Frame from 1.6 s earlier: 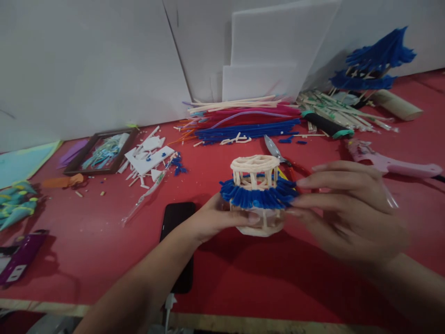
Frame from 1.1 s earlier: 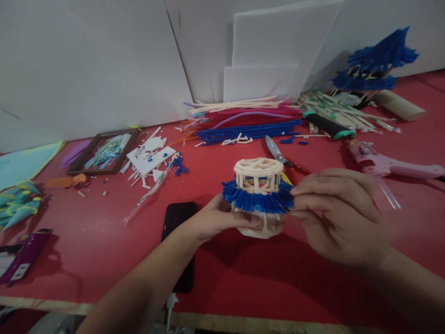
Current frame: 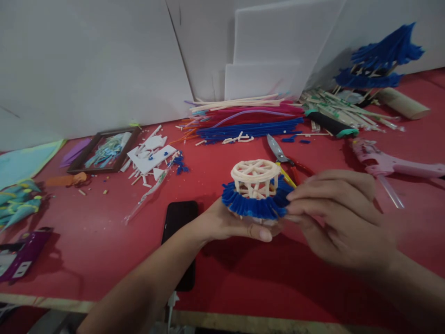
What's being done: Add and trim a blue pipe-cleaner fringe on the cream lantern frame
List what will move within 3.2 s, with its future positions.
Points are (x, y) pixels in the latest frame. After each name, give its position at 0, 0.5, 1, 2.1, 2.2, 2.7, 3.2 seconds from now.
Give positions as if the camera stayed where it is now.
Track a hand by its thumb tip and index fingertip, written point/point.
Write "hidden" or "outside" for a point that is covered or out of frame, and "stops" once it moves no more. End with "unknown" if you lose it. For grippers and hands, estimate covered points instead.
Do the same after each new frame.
left hand: (286, 238)/(277, 221) (276, 223)/(266, 190) (274, 217)/(260, 189) (277, 219)/(264, 197) (275, 216)/(264, 198) (276, 220)/(265, 195) (277, 221)/(267, 188)
right hand: (291, 204)/(286, 213) (279, 215)/(278, 219) (285, 208)/(283, 210) (292, 207)/(282, 217) (292, 207)/(284, 215) (296, 204)/(285, 213) (288, 209)/(281, 218)

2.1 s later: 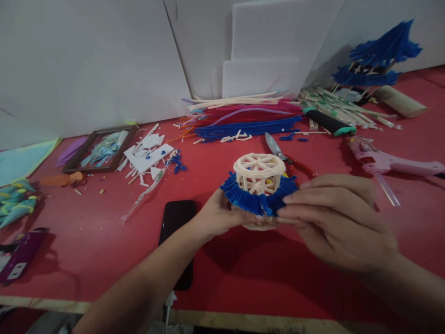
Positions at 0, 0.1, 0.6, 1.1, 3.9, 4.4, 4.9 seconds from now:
left hand: (274, 218)/(262, 196) (273, 216)/(262, 197) (274, 219)/(263, 194) (275, 220)/(265, 187) unknown
right hand: (290, 206)/(279, 216) (290, 206)/(281, 214) (294, 203)/(283, 212) (286, 208)/(279, 217) (281, 208)/(279, 216) (293, 207)/(293, 218) (290, 209)/(288, 210)

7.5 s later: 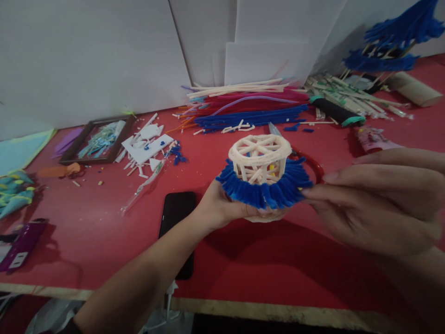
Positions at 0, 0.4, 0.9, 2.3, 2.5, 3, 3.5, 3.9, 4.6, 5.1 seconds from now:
cream lantern frame with blue fringe: (263, 178) (265, 180) (266, 180) (274, 185) (267, 184) (266, 184) (269, 186) stops
left hand: (273, 212)/(260, 178) (278, 216)/(266, 176) (276, 212)/(266, 190) (265, 211)/(263, 189) (278, 228)/(277, 190) (287, 217)/(283, 190) (283, 220)/(283, 198) (286, 224)/(284, 202) (283, 224)/(280, 204) (281, 224)/(280, 203)
right hand: (299, 189)/(296, 190) (312, 186)/(298, 193) (302, 189)/(295, 191) (309, 188)/(305, 195) (299, 196)/(301, 205) (291, 200)/(296, 205) (298, 204)/(291, 203) (303, 204)/(298, 203) (296, 201)/(297, 201) (299, 200)/(298, 202)

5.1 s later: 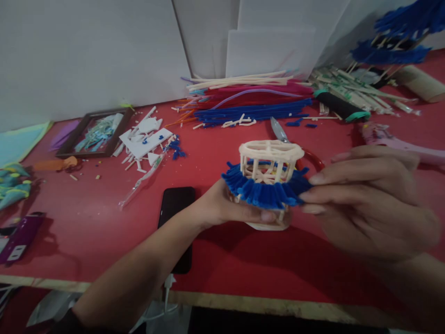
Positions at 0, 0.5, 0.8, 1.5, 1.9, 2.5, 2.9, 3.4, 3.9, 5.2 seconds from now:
cream lantern frame with blue fringe: (268, 184) (267, 184) (265, 182) (264, 184) (265, 184) (267, 187) (270, 189) (269, 188) (240, 160) (264, 185)
left hand: (281, 220)/(279, 199) (280, 219)/(277, 196) (277, 217)/(274, 196) (273, 217)/(274, 193) (274, 218)/(273, 196) (279, 217)/(279, 194) (280, 222)/(287, 195) (276, 223)/(280, 192) (249, 166)/(238, 144) (283, 217)/(278, 199)
right hand: (300, 196)/(299, 198) (304, 188)/(300, 197) (302, 183)/(302, 191) (302, 181)/(302, 186) (309, 182)/(300, 189) (307, 191)/(300, 200) (295, 200)/(291, 205) (294, 206)/(291, 212) (279, 183)/(283, 196) (290, 192)/(290, 196)

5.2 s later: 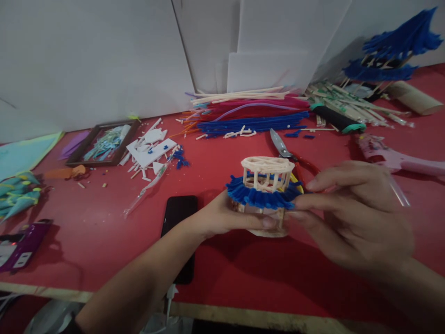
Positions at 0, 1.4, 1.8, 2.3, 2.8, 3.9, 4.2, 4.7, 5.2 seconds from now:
cream lantern frame with blue fringe: (266, 195) (263, 194) (263, 193) (264, 195) (265, 197) (264, 193) (277, 191) (271, 188) (271, 189)
left hand: (285, 226)/(280, 208) (280, 224)/(279, 205) (280, 224)/(277, 205) (279, 224)/(278, 207) (278, 227)/(277, 209) (276, 227)/(281, 205) (270, 206)/(271, 196) (290, 226)/(285, 195) (290, 228)/(282, 196)
right hand: (291, 202)/(291, 205) (293, 199)/(295, 202) (295, 196)/(292, 200) (296, 193)/(297, 201) (305, 195)/(295, 200) (300, 206)/(296, 176) (298, 196)/(301, 200) (282, 209)/(289, 214) (292, 203)/(290, 213)

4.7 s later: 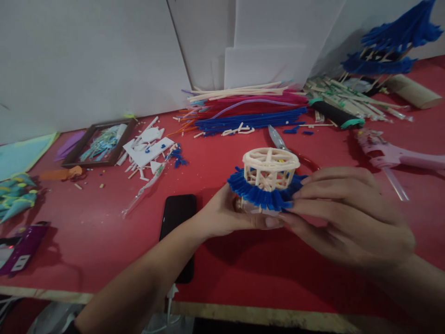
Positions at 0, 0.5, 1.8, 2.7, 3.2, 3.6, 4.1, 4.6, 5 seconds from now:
left hand: (288, 224)/(284, 192) (289, 226)/(281, 193) (280, 217)/(271, 191) (281, 213)/(274, 190) (282, 217)/(270, 191) (281, 214)/(276, 194) (279, 213)/(273, 190) (281, 218)/(276, 196) (281, 218)/(276, 193)
right hand: (281, 207)/(287, 212) (290, 201)/(289, 210) (289, 196)/(289, 201) (291, 187)/(287, 197) (288, 191)/(287, 195) (291, 186)/(293, 193) (293, 185)/(297, 190) (297, 187)/(297, 193) (292, 190)/(292, 195)

